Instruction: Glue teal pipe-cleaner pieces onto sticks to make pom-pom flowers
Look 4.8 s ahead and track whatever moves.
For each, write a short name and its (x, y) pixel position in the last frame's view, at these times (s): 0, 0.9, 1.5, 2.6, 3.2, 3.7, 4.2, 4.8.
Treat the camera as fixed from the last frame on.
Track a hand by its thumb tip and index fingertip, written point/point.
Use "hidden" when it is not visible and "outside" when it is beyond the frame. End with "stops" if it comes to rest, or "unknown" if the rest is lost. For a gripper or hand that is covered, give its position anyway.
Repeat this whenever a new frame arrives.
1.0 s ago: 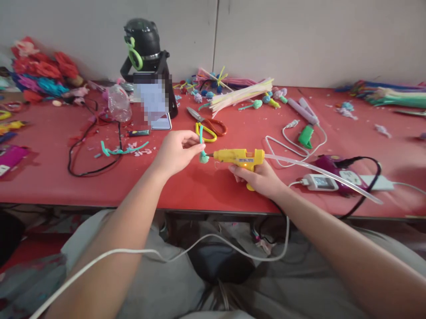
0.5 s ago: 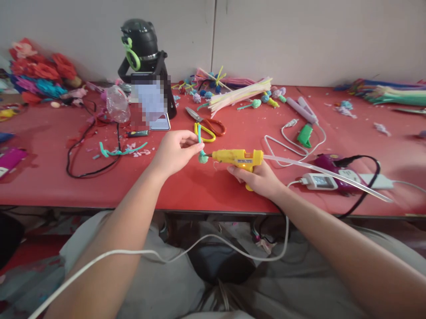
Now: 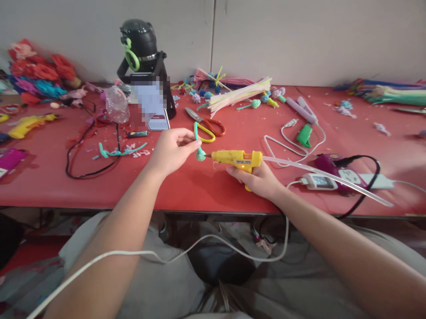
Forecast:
yellow hot glue gun: (242, 160) (258, 140) stops
teal pipe-cleaner flower with stem: (200, 151) (165, 133) (159, 132) (208, 167) (220, 175) (221, 176) (217, 162) (218, 161)
small teal pipe-cleaner snippet: hidden hidden (175, 141) hidden hidden hidden (224, 163) (224, 162)
left hand: (202, 143)/(199, 144) (164, 126)/(160, 126) (159, 125)/(156, 127) (214, 160)/(210, 166) (224, 166)/(220, 171) (227, 169)/(220, 172) (219, 155)/(213, 159) (219, 154)/(214, 158)
right hand: (227, 168)/(226, 170) (246, 181)/(258, 189) (177, 143)/(176, 145) (230, 159)/(231, 162) (221, 161)/(225, 167) (224, 167)/(227, 171) (227, 161)/(230, 170) (226, 160)/(227, 168)

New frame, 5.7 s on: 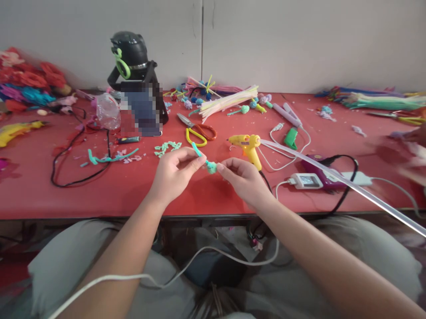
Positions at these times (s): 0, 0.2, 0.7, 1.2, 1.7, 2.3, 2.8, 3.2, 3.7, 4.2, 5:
yellow hot glue gun: (248, 143) (248, 143) (248, 143) (248, 143) (248, 143) (235, 160) (226, 167) (226, 166) (226, 165) (225, 166) (243, 148)
teal pipe-cleaner flower with stem: (209, 164) (208, 163) (210, 163) (210, 164) (193, 161) (186, 160) (188, 161) (188, 160) (188, 160) (186, 158) (154, 147)
left hand: (210, 158)/(205, 163) (209, 156)/(205, 162) (209, 156)/(205, 161) (209, 158)/(206, 162) (193, 150)/(191, 156) (187, 151)/(185, 156) (189, 150)/(186, 156) (189, 150)/(185, 157) (189, 150)/(185, 157) (186, 148)/(184, 156) (153, 141)/(151, 145)
right hand: (216, 163)/(220, 172) (215, 164)/(222, 175) (216, 165)/(221, 170) (216, 165)/(220, 172) (243, 161)/(265, 171) (221, 165)/(224, 170) (214, 173)/(208, 164) (215, 172)/(209, 166) (214, 172)/(208, 165) (213, 173)/(207, 165) (246, 170)/(272, 180)

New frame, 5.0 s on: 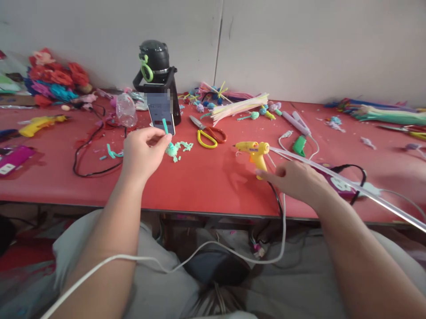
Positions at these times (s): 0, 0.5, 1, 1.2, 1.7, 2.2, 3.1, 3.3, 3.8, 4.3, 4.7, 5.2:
teal pipe-cleaner flower with stem: (170, 144) (173, 150) (176, 152) (177, 152) (193, 158) (221, 173) (216, 171) (218, 174) (218, 175) (213, 162) stops
small teal pipe-cleaner snippet: hidden hidden hidden (191, 147) hidden hidden hidden hidden hidden (220, 165) (219, 165) hidden
left hand: (171, 138)/(168, 142) (173, 143)/(173, 147) (177, 144)/(176, 150) (177, 145)/(176, 150) (195, 149)/(195, 153) (226, 165)/(222, 169) (222, 162)/(217, 166) (225, 165)/(220, 170) (224, 167)/(219, 172) (216, 153)/(211, 159) stops
right hand: (255, 172)/(281, 184) (196, 141)/(193, 142) (194, 146)/(191, 148) (198, 148)/(192, 145) (198, 151)/(199, 153) (225, 162)/(227, 165) (229, 162)/(229, 168) (225, 165)/(226, 169) (225, 165)/(226, 171) (223, 163)/(225, 172) stops

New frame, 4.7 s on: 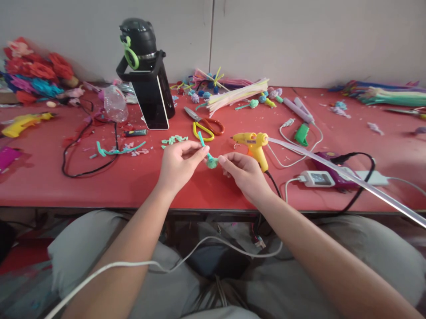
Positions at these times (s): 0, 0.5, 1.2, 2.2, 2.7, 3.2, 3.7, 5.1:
yellow hot glue gun: (254, 143) (254, 143) (254, 143) (254, 143) (254, 143) (254, 143) (254, 143) (236, 159)
teal pipe-cleaner flower with stem: (210, 158) (209, 156) (208, 154) (213, 157) (214, 159) (202, 152) (197, 153) (196, 155)
left hand: (213, 149)/(208, 155) (212, 147)/(208, 153) (211, 144)/(205, 150) (216, 152)/(209, 152) (216, 157)/(210, 154) (203, 149)/(203, 147) (198, 145)/(195, 155) (197, 147)/(191, 159)
right hand: (219, 156)/(221, 166) (217, 156)/(221, 168) (220, 157)/(220, 160) (218, 160)/(218, 163) (219, 161)/(219, 164) (231, 160)/(231, 168) (244, 160)/(262, 162) (223, 166)/(223, 168)

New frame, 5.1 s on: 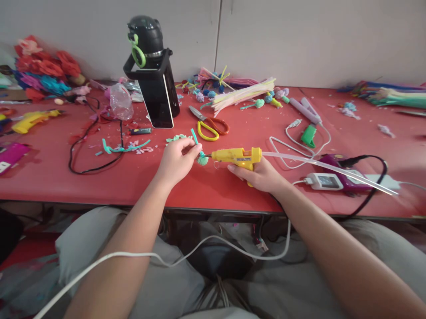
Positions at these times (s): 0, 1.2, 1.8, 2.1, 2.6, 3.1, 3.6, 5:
yellow hot glue gun: (242, 159) (262, 139) stops
teal pipe-cleaner flower with stem: (201, 154) hidden (168, 143) (170, 146) (190, 152) (222, 168) (222, 174) (217, 158)
small teal pipe-cleaner snippet: hidden hidden hidden (183, 139) hidden hidden hidden (222, 159)
right hand: (228, 166)/(228, 168) (256, 163)/(281, 169) (188, 138)/(188, 141) (188, 140)/(188, 143) (207, 143)/(208, 143) (223, 158)/(225, 161) (227, 163)/(229, 169) (223, 157)/(229, 166)

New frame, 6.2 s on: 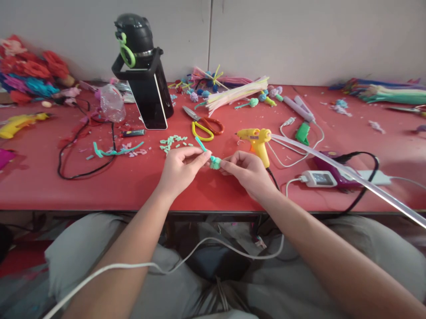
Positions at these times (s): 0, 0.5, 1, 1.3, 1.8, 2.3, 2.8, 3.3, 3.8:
yellow hot glue gun: (257, 139) (257, 139) (257, 139) (257, 139) (236, 150) (235, 159) (235, 159) (235, 159) (258, 142)
teal pipe-cleaner flower with stem: (212, 159) (214, 160) (200, 152) (195, 151) (192, 155) (194, 156) (194, 156) (193, 154) (170, 143)
left hand: (215, 153)/(212, 161) (217, 155)/(214, 163) (200, 145)/(199, 154) (197, 144)/(196, 152) (195, 146)/(191, 158) (196, 147)/(191, 159) (196, 147)/(192, 158) (194, 145)/(191, 157) (169, 137)/(169, 145)
right hand: (219, 162)/(234, 169) (219, 163)/(235, 170) (237, 162)/(245, 174) (256, 156)/(276, 165) (229, 162)/(230, 164) (223, 167)/(230, 177) (223, 167)/(230, 175) (223, 167)/(226, 173) (246, 153)/(255, 153)

